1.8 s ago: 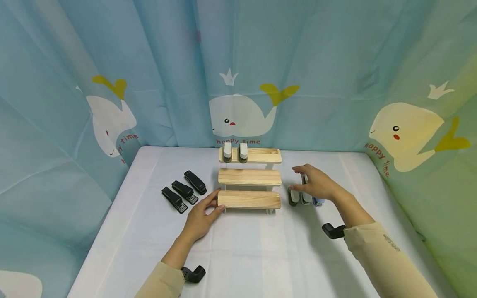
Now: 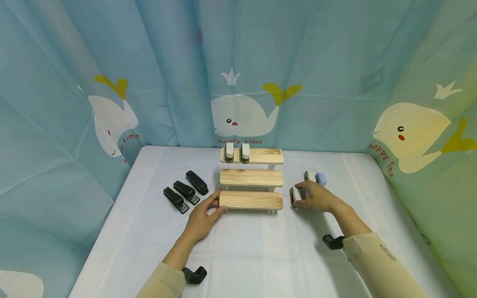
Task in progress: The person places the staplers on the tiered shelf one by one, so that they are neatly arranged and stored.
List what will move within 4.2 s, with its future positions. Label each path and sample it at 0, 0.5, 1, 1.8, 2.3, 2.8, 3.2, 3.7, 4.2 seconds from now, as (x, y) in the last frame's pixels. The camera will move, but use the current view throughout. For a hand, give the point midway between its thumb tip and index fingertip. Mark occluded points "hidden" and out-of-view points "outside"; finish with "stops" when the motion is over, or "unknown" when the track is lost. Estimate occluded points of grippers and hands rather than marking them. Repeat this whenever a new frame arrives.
small grey-white stapler: (295, 195) (295, 195) (296, 196) (296, 193) (296, 188) (296, 184) (295, 178) (293, 169) (293, 164)
right hand: (303, 195) (303, 196) (302, 195) (304, 192) (303, 188) (303, 182) (302, 175) (300, 168) (300, 162)

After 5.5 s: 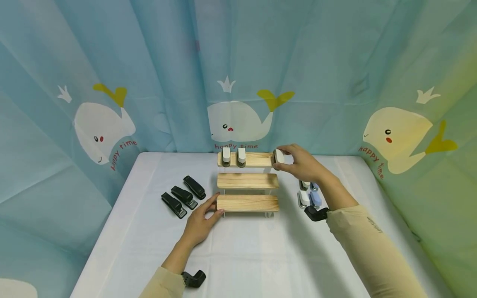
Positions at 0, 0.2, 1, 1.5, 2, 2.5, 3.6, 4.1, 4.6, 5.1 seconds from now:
small grey-white stapler: (278, 157) (276, 157) (268, 155) (262, 155) (258, 155) stops
right hand: (284, 156) (283, 156) (274, 154) (269, 154) (264, 153) (263, 154) (263, 154) (263, 154) (269, 154) (278, 155)

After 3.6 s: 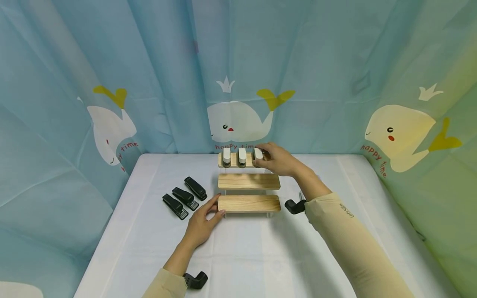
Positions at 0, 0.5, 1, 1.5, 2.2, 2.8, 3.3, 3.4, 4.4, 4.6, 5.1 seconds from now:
right hand: (264, 154) (264, 154) (270, 154) (279, 154) (290, 157) (299, 163) (307, 169) (308, 170) (314, 180) stops

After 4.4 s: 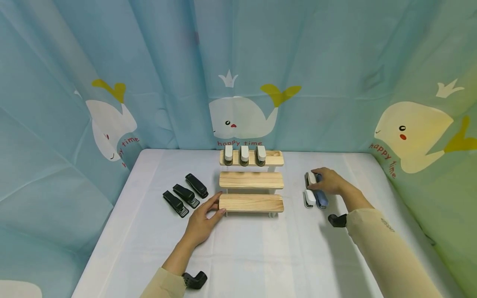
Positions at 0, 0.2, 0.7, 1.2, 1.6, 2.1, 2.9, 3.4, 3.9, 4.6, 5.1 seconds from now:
small grey-white stapler: (310, 179) (310, 179) (310, 179) (309, 178) (309, 176) (307, 171) (300, 165) (296, 160) (291, 156) (284, 154) (278, 153)
right hand: (319, 179) (318, 179) (317, 179) (317, 178) (316, 176) (314, 171) (307, 164) (303, 160) (297, 156) (290, 153) (286, 153)

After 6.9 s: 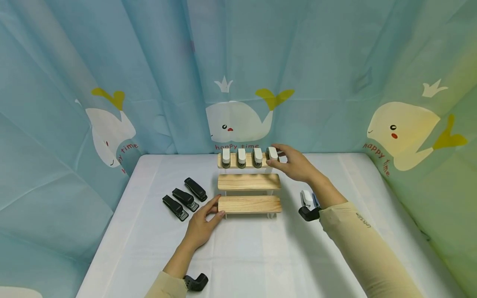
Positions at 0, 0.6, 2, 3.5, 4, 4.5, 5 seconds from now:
right hand: (278, 152) (281, 153) (305, 168) (316, 194) (315, 196) stops

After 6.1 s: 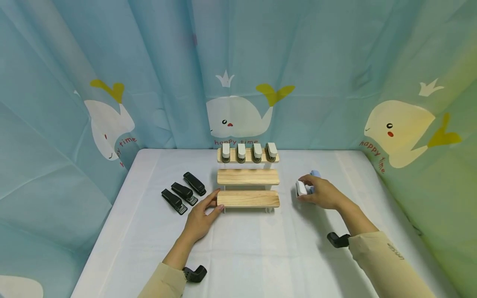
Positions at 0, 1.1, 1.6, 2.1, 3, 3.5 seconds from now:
small white stapler: (300, 189) (294, 181) (288, 179) (282, 178) (269, 177) (261, 178)
right hand: (307, 189) (300, 182) (294, 179) (288, 178) (275, 178) (267, 178)

